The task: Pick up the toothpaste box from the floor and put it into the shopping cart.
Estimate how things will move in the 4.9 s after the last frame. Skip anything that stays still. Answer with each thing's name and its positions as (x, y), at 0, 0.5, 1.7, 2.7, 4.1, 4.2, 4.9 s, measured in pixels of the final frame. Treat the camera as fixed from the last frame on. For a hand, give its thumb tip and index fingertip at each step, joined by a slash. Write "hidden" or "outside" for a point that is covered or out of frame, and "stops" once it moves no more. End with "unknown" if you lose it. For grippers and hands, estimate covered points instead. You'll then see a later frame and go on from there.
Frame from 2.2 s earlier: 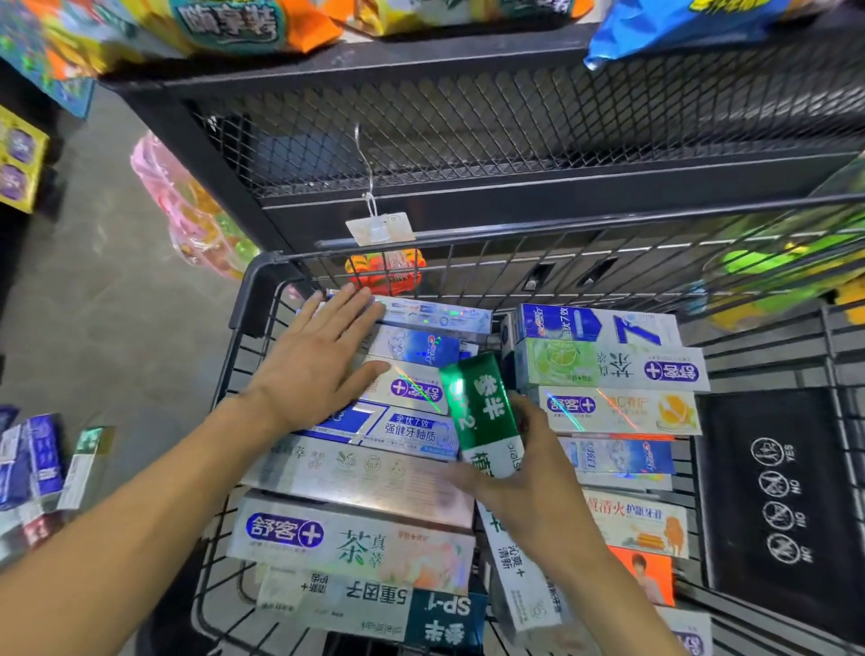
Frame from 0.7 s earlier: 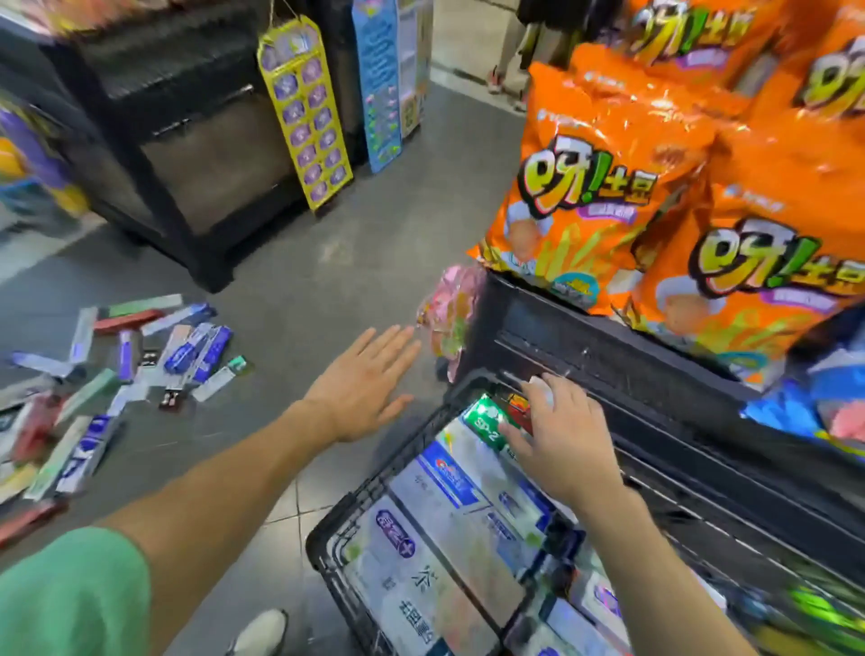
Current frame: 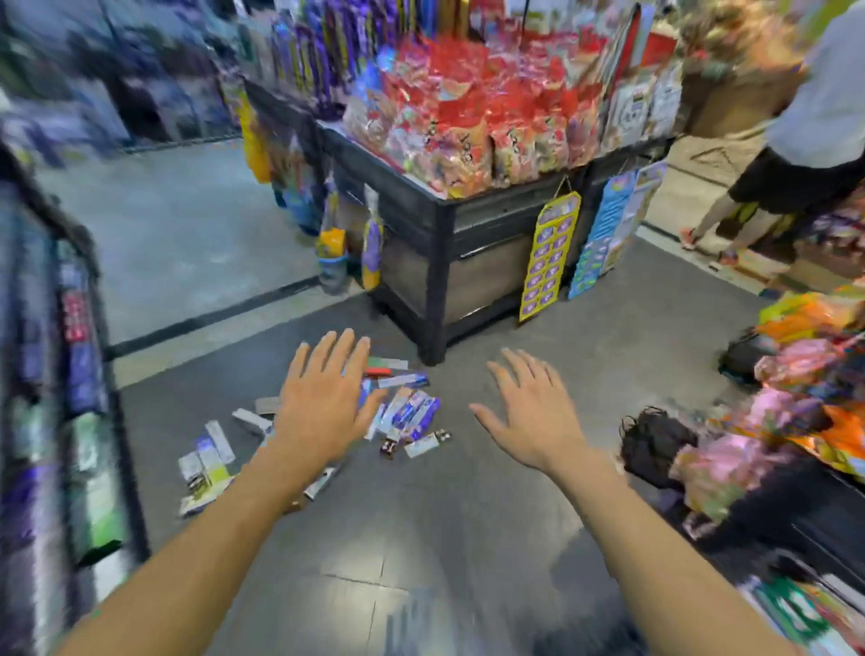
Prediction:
red Canban toothpaste box: (280, 507) (280, 507) (280, 507) (268, 513) (203, 317) (186, 279) (174, 118)
white and blue toothpaste box with a large 7: (325, 469) (325, 469) (325, 469) (333, 475) (244, 313) (236, 274) (254, 115)
left hand: (380, 387)/(356, 353) (229, 375)/(208, 360) (275, 487)/(261, 482) (280, 513)/(268, 508) (212, 312)/(197, 318) (195, 270)/(182, 277) (179, 104)/(165, 112)
right hand: (472, 405)/(490, 365) (312, 373)/(331, 339) (304, 480)/(307, 466) (325, 490)/(325, 475) (235, 321)/(235, 316) (225, 279)/(229, 282) (223, 130)/(246, 101)

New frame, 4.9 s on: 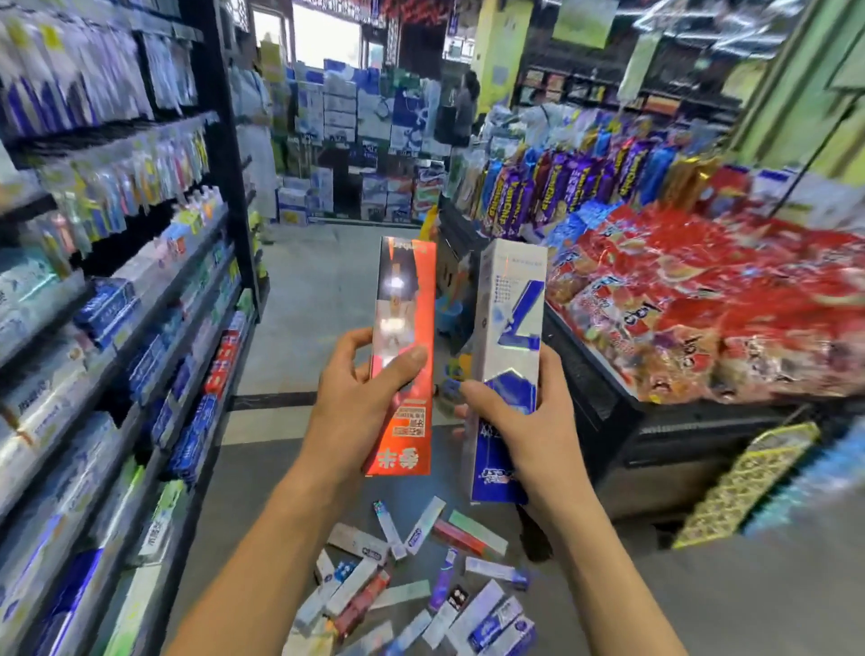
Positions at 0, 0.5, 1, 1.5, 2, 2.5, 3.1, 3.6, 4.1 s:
red Canban toothpaste box: (403, 356) (547, 520) hidden hidden hidden hidden hidden hidden hidden
white and blue toothpaste box with a large 7: (508, 371) (707, 641) hidden hidden hidden hidden hidden hidden hidden
left hand: (420, 352)/(393, 332) (580, 521)/(559, 472) unknown
right hand: (462, 390)/(502, 345) (611, 621)/(715, 586) unknown

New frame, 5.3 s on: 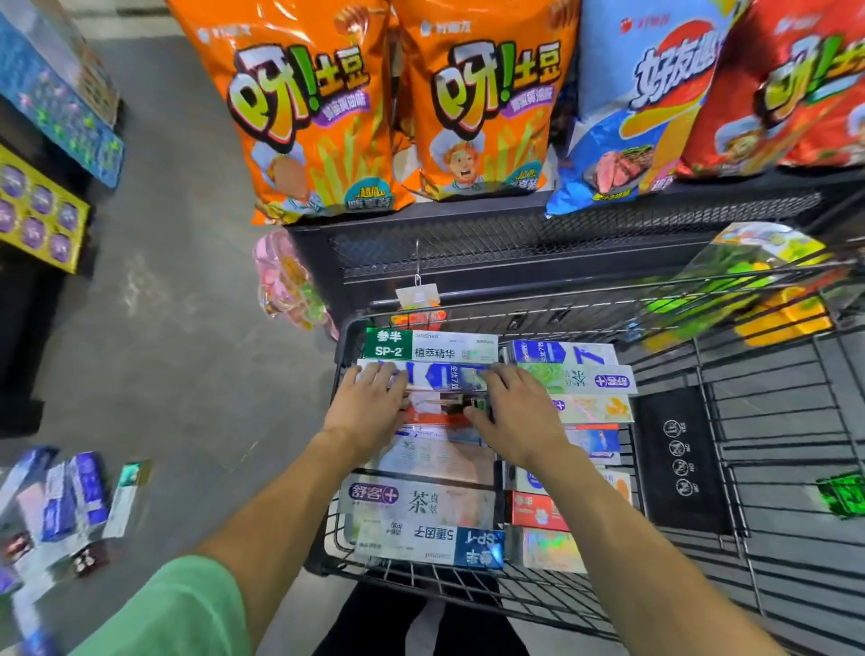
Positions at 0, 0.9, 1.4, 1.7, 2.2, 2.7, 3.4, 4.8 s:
red Canban toothpaste box: (422, 410) (392, 413) stops
left hand: (409, 409)/(400, 372) outside outside unknown
right hand: (468, 404)/(482, 369) outside/(29, 364) outside outside outside outside (22, 511)/(9, 492) (124, 516)/(108, 505)

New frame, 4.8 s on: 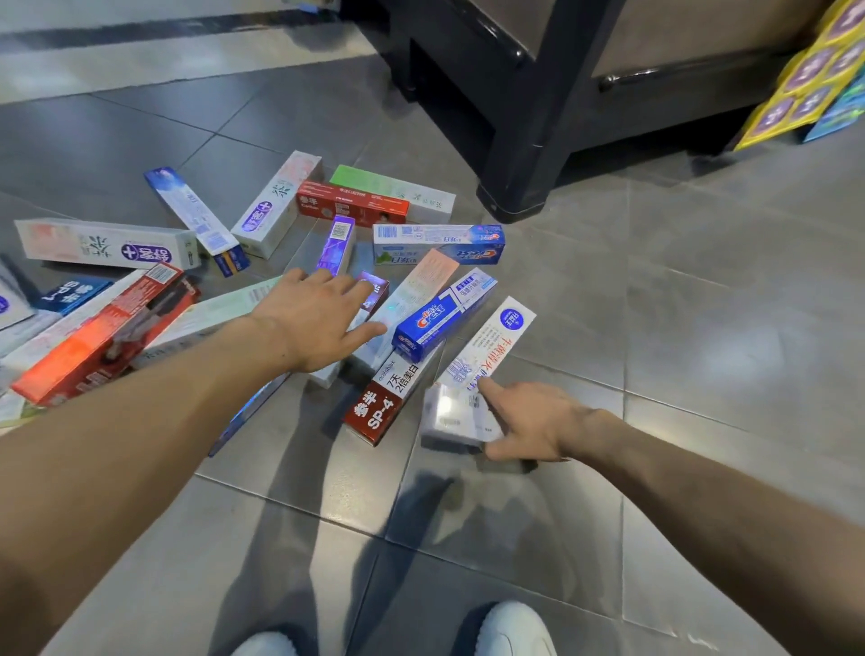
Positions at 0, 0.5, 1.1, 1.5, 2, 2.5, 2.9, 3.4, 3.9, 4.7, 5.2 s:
white and gold SP-3 toothpaste box: (480, 422) (606, 363) (613, 378) (605, 337) (653, 29) hidden hidden hidden hidden hidden hidden
white toothpaste box with round blue logo: (487, 346) (487, 346) (486, 355) (519, 299) outside hidden hidden hidden hidden hidden hidden
left hand: (385, 322)/(369, 279) (484, 331)/(466, 307) (494, 383)/(461, 347) (548, 299)/(509, 285) outside unknown
right hand: (483, 448)/(485, 400) (578, 335)/(602, 340) (591, 354)/(614, 354) (581, 306)/(603, 304) outside unknown

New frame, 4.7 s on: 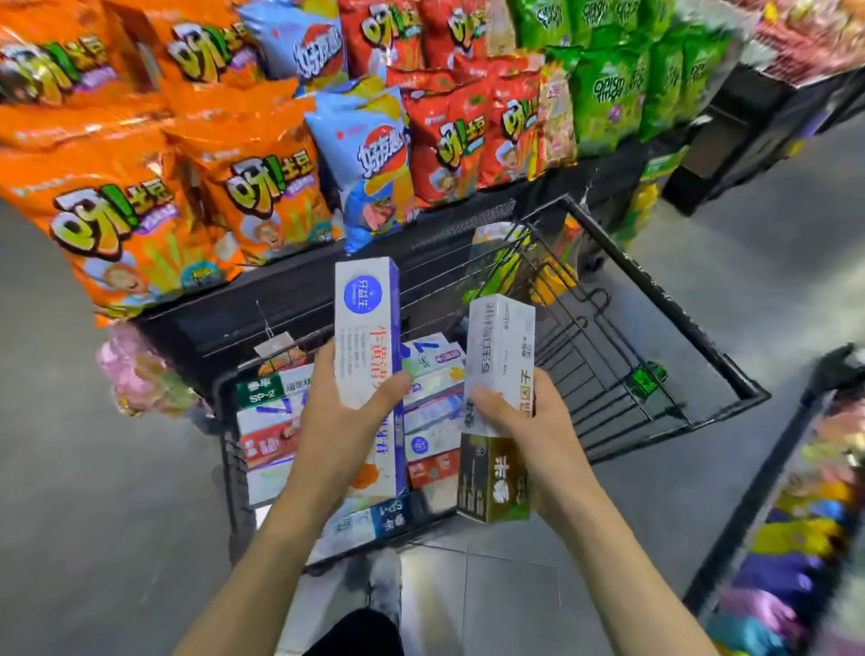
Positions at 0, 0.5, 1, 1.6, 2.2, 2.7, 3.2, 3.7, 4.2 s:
white and gold SP-3 toothpaste box: (497, 408) (483, 350) (505, 357) (515, 383) (499, 391) (468, 431) (454, 425) hidden hidden
white toothpaste box with round blue logo: (369, 379) (383, 345) (428, 370) (441, 410) (438, 407) (442, 404) (442, 404) hidden hidden
left hand: (402, 369)/(361, 337) (412, 344)/(375, 309) (440, 387)/(421, 356) (452, 423)/(441, 393) (439, 417)/(418, 400) (412, 422)/(394, 415) (408, 431)/(385, 423) (242, 443)/(204, 430) unknown
right hand: (469, 394)/(491, 365) (460, 343)/(478, 328) (486, 364)/(500, 339) (501, 392)/(507, 366) (490, 408)/(490, 376) (466, 444)/(444, 418) (461, 432)/(446, 415) (306, 408)/(292, 366) outside

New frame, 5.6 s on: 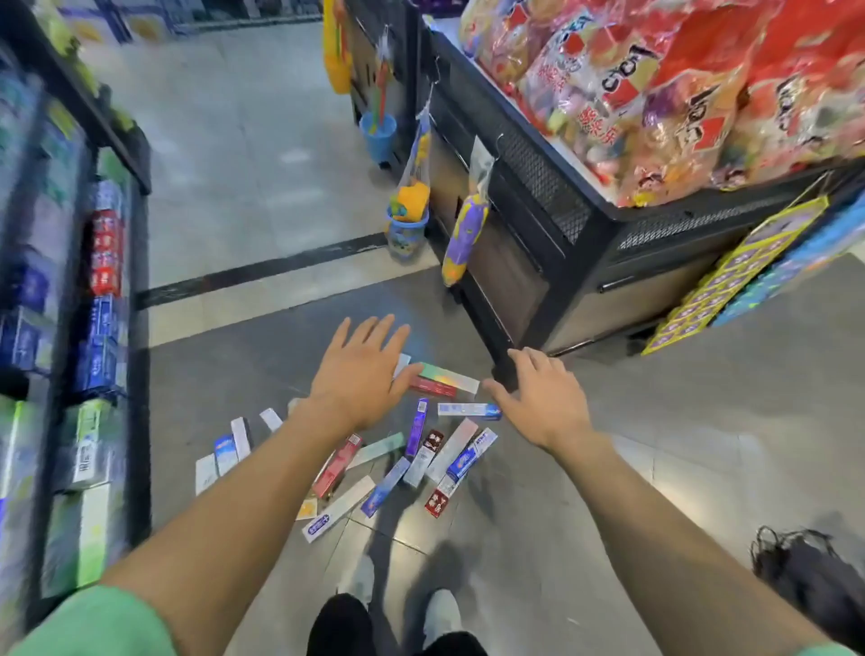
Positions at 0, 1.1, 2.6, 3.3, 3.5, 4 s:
blue and white Crest toothpaste box: (470, 453) (470, 453) (491, 475) (486, 496) (486, 495) (500, 473)
white and dark red SP-4 toothpaste box: (446, 487) (446, 487) (446, 487) (453, 488) (457, 486) (471, 457)
left hand: (416, 361)/(405, 320) (446, 436)/(443, 414) (462, 489)/(458, 474) (460, 500)/(445, 486) (463, 494)/(451, 483) (481, 467)/(472, 442)
right hand: (487, 380)/(513, 353) (469, 455)/(487, 451) (482, 483)/(495, 475) (476, 502)/(487, 494) (476, 502)/(487, 495) (485, 476)/(498, 464)

